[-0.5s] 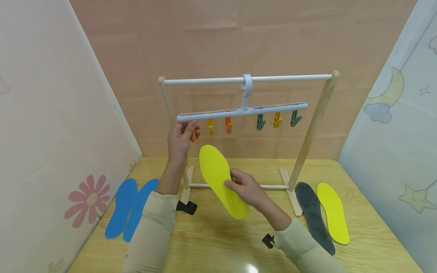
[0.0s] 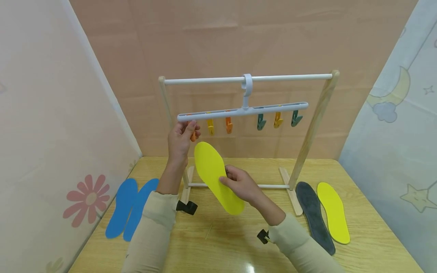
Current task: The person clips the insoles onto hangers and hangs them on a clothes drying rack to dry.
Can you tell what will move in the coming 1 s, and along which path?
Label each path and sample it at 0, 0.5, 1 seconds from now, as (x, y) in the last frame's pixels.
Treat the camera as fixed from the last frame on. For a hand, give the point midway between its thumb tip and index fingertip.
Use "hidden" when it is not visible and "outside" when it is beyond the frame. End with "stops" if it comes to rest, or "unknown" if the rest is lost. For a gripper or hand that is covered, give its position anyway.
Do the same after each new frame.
right hand: (221, 177) (217, 174) (214, 170)

